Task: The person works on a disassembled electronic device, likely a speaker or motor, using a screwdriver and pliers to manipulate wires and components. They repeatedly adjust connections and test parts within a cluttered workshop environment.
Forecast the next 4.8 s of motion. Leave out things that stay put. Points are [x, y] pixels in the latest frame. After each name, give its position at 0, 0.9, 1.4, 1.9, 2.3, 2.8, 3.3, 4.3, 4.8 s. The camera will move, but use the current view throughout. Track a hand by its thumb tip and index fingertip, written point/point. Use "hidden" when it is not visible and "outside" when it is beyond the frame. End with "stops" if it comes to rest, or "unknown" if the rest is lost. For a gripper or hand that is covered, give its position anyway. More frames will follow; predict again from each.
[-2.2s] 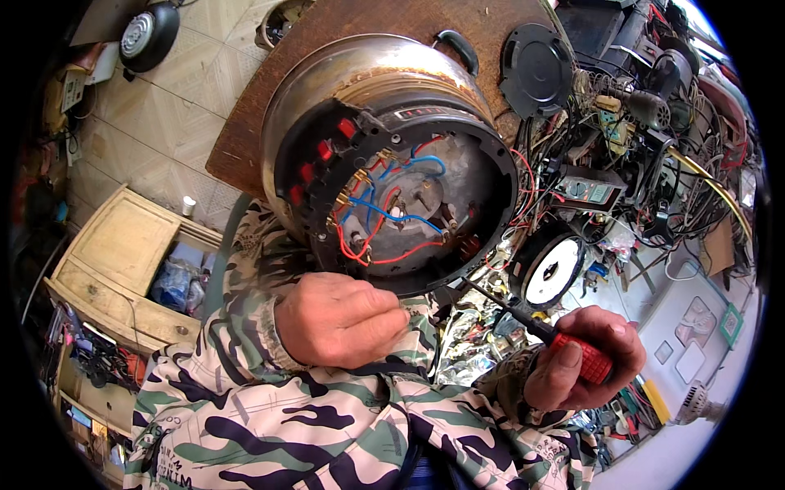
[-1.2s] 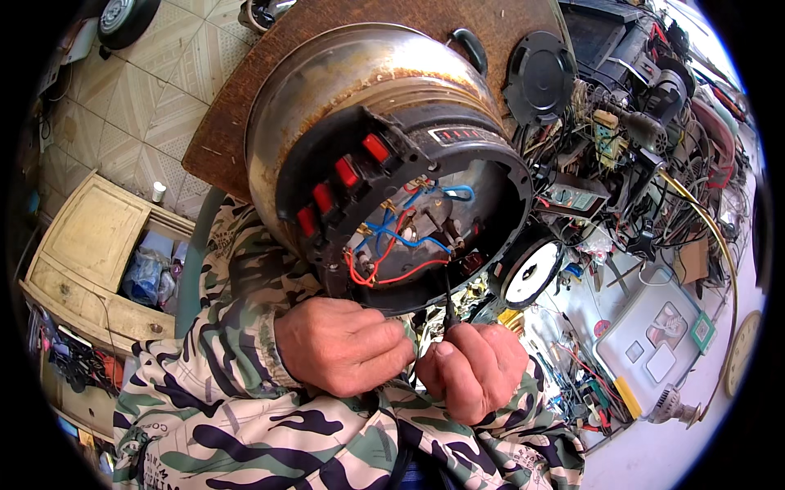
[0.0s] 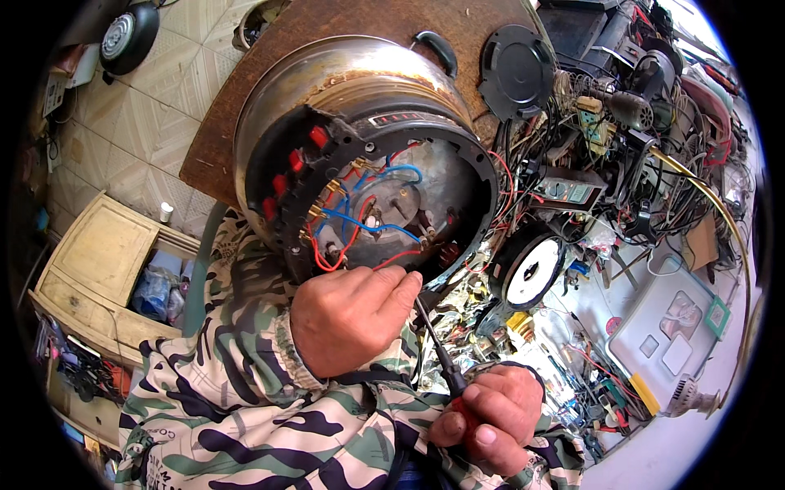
red-handled screwdriver: [456, 387] [511, 335] [441, 266] [421, 259] [417, 256] [413, 256] [412, 255] [412, 254] [445, 269]
steel electric pot with open wired base: [365, 165] [351, 157] [343, 153] [345, 147] [340, 145] [343, 149] [347, 145] [358, 161] [348, 155]
left hand: [392, 302]/[412, 276] [412, 254]/[406, 241] [398, 237]/[388, 227] [390, 225]/[383, 218] [383, 223]/[377, 216] [383, 224]/[375, 219] [380, 222]/[376, 224] [399, 261]/[394, 236] [382, 256]/[389, 231]
right hand: [451, 408]/[494, 434] [510, 327]/[544, 325] [424, 262]/[433, 242] [411, 254]/[416, 235] [411, 256]/[415, 234] [407, 257]/[413, 235] [407, 256]/[408, 235] [405, 256]/[407, 235] [456, 255]/[440, 247]

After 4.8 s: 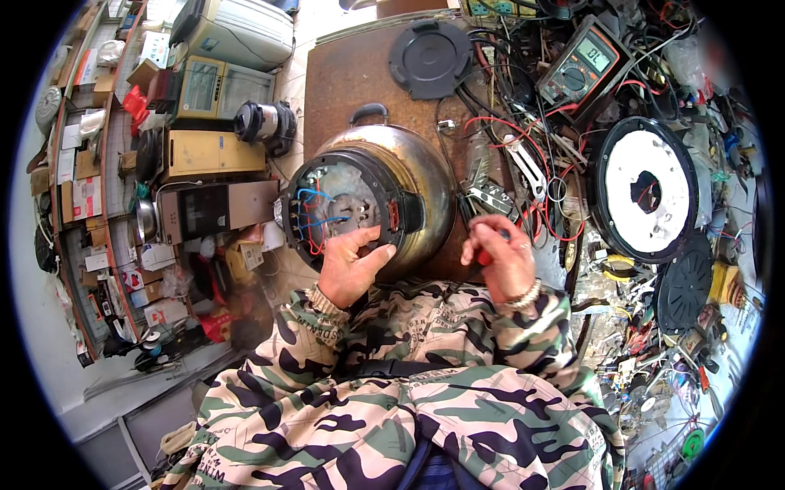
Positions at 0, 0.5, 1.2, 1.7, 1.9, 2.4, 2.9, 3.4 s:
red-handled screwdriver: [486, 249] [495, 260] [473, 250] [476, 243] [476, 237] stops
right hand: [478, 227]/[468, 228] [515, 257]/[508, 256] [488, 245]/[482, 246] [481, 247]/[484, 236] [480, 243]/[484, 231] [484, 233]/[490, 224] [482, 229]/[485, 230] [483, 231]/[486, 230]

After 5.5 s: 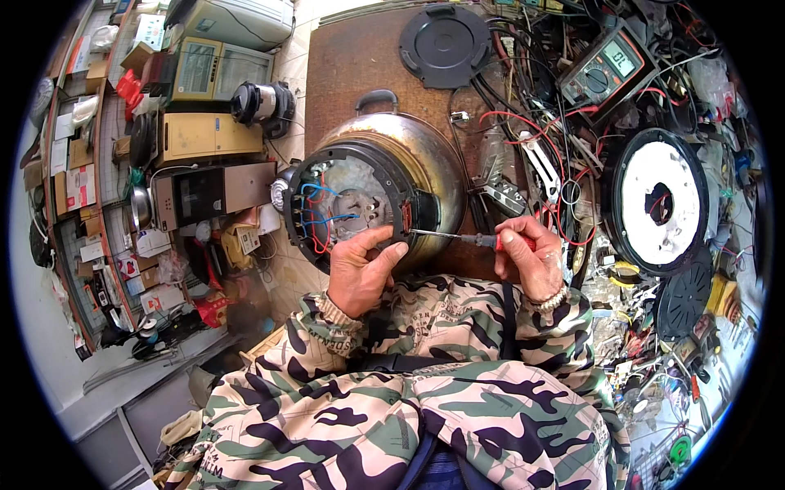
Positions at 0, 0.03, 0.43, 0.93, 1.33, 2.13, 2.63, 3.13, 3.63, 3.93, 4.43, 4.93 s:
right hand: [500, 236]/[499, 236] [499, 240]/[499, 237] [505, 232]/[505, 231] [500, 236]/[500, 235] [502, 236]/[505, 233] [502, 233]/[504, 232] [502, 230]/[504, 227] [496, 239]/[500, 231] [501, 233]/[501, 234] [496, 235]/[501, 230] [494, 238]/[499, 236] [512, 246]/[513, 245]

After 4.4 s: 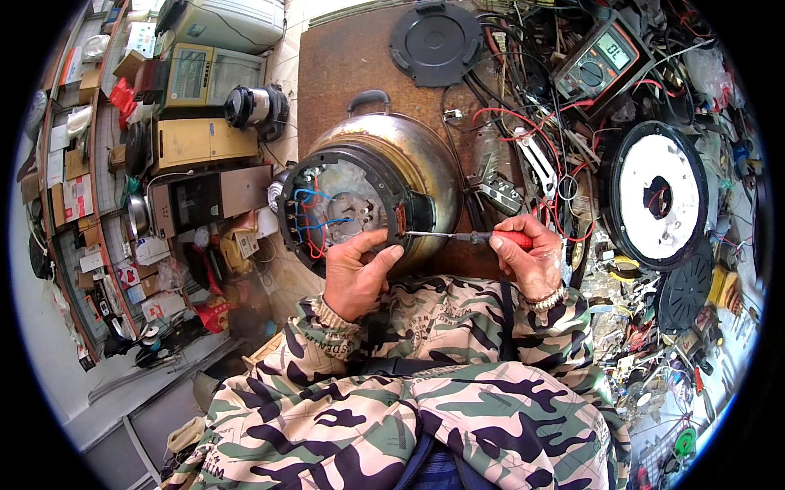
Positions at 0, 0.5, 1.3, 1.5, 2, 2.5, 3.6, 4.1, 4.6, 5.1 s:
red-handled screwdriver: [487, 238] [504, 244] [507, 300] [511, 324] [525, 352] [548, 370] [603, 372] [584, 370] [582, 377] [603, 348]
steel electric pot with open wired base: [369, 194] [376, 192] [391, 199] [390, 201] [385, 198] [441, 219] stops
small black and red switch: hidden hidden hidden hidden [639, 322] [639, 322] [639, 322] [639, 322] [643, 319] [622, 333]
left hand: [399, 250]/[398, 234] [394, 250]/[392, 236] [386, 239]/[380, 223] [378, 226]/[374, 212] [352, 196]/[354, 206] [503, 299]/[480, 307] [545, 330]/[549, 322] [619, 328]/[633, 323] [628, 313]/[646, 306] [601, 332]/[618, 322]
right hand: [493, 237]/[498, 234] [512, 243]/[513, 242] [520, 304]/[511, 300] [513, 334]/[509, 325] [517, 356]/[516, 351] [545, 368]/[539, 370] [602, 369]/[597, 367] [584, 368]/[579, 367] [583, 374]/[580, 373] [604, 349]/[602, 347]

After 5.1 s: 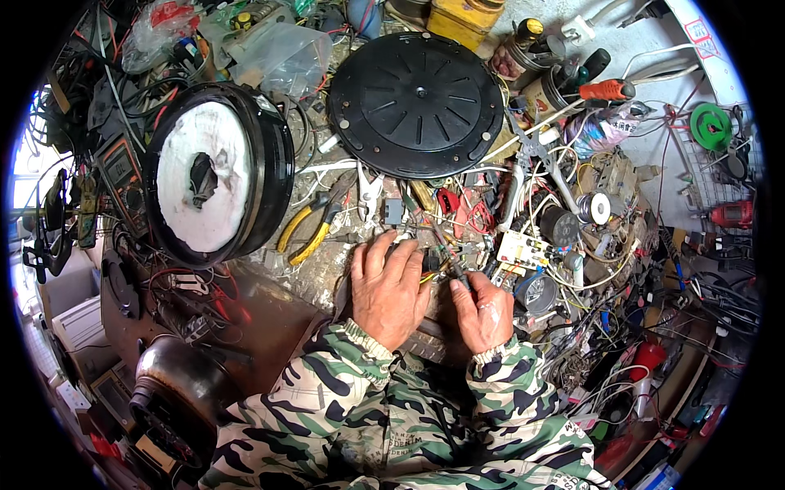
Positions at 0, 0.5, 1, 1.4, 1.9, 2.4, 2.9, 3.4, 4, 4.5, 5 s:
red-handled screwdriver: [464, 281] [463, 285] [437, 276] [443, 261] [479, 289] [527, 342] [535, 310] [551, 333] [549, 342] [546, 339] [543, 337]
small white circuit board: [522, 251] [522, 251] [522, 251] [522, 251] [522, 251] [538, 256] [488, 235] [458, 213] [428, 225] stops
small round tin of screws: [536, 292] [536, 292] [536, 292] [536, 292] [536, 292] [536, 292] [541, 293] [551, 316] [551, 327] [548, 323] [543, 322]
small black and red switch: [429, 258] [404, 241] [404, 241] [404, 241] [404, 241] [404, 241] hidden hidden hidden hidden hidden
left hand: [426, 282]/[420, 254] [355, 251]/[346, 219] [305, 251]/[301, 229] [316, 260]/[313, 238] [361, 267]/[361, 249] [513, 259]/[531, 236] [455, 254]/[470, 216] [444, 269]/[468, 242] [469, 239]/[482, 227] [463, 251]/[480, 233] [486, 278]/[496, 272]
right hand: [461, 283]/[467, 279] [464, 287]/[471, 285] [435, 277]/[445, 280] [437, 266]/[448, 269] [468, 291]/[478, 290] [516, 334]/[524, 330] [512, 302]/[555, 283] [527, 321]/[559, 307] [526, 332]/[558, 318] [523, 331]/[555, 315] [520, 330]/[553, 313]

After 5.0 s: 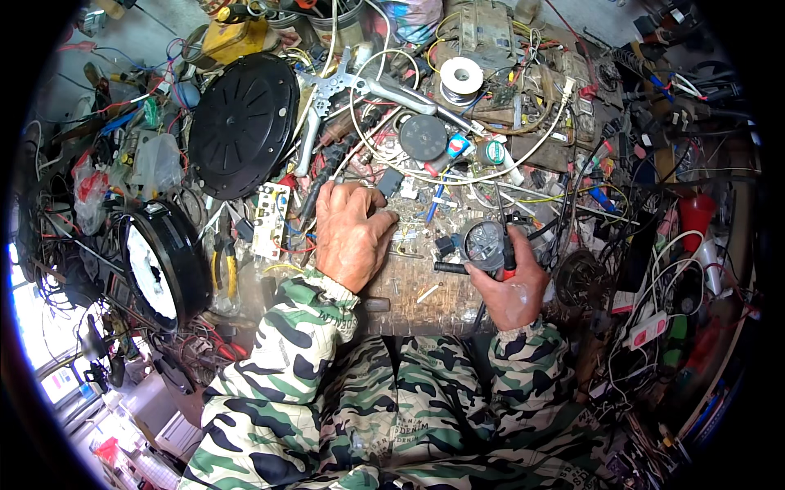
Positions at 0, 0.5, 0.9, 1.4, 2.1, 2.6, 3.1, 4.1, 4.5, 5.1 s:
red-handled screwdriver: [509, 260] [467, 306] [439, 334] [399, 372] [527, 345] [427, 304] [401, 296] [468, 371] [547, 316] [525, 278]
left hand: [389, 230]/[392, 219] [310, 352]/[305, 349] [322, 397]/[326, 391] [386, 365]/[390, 350] [400, 360]/[410, 354] [400, 358]/[414, 355] [398, 356]/[411, 352] [384, 306]/[396, 289] [385, 319]/[395, 313] [387, 321]/[394, 316]
right hand: [472, 265]/[508, 226] [445, 311]/[451, 296] [423, 331]/[431, 324] [398, 380]/[402, 367] [506, 355]/[534, 330] [418, 304]/[427, 282] [399, 315]/[402, 297] [450, 374]/[478, 356] [532, 318]/[558, 303] [511, 282]/[535, 266]

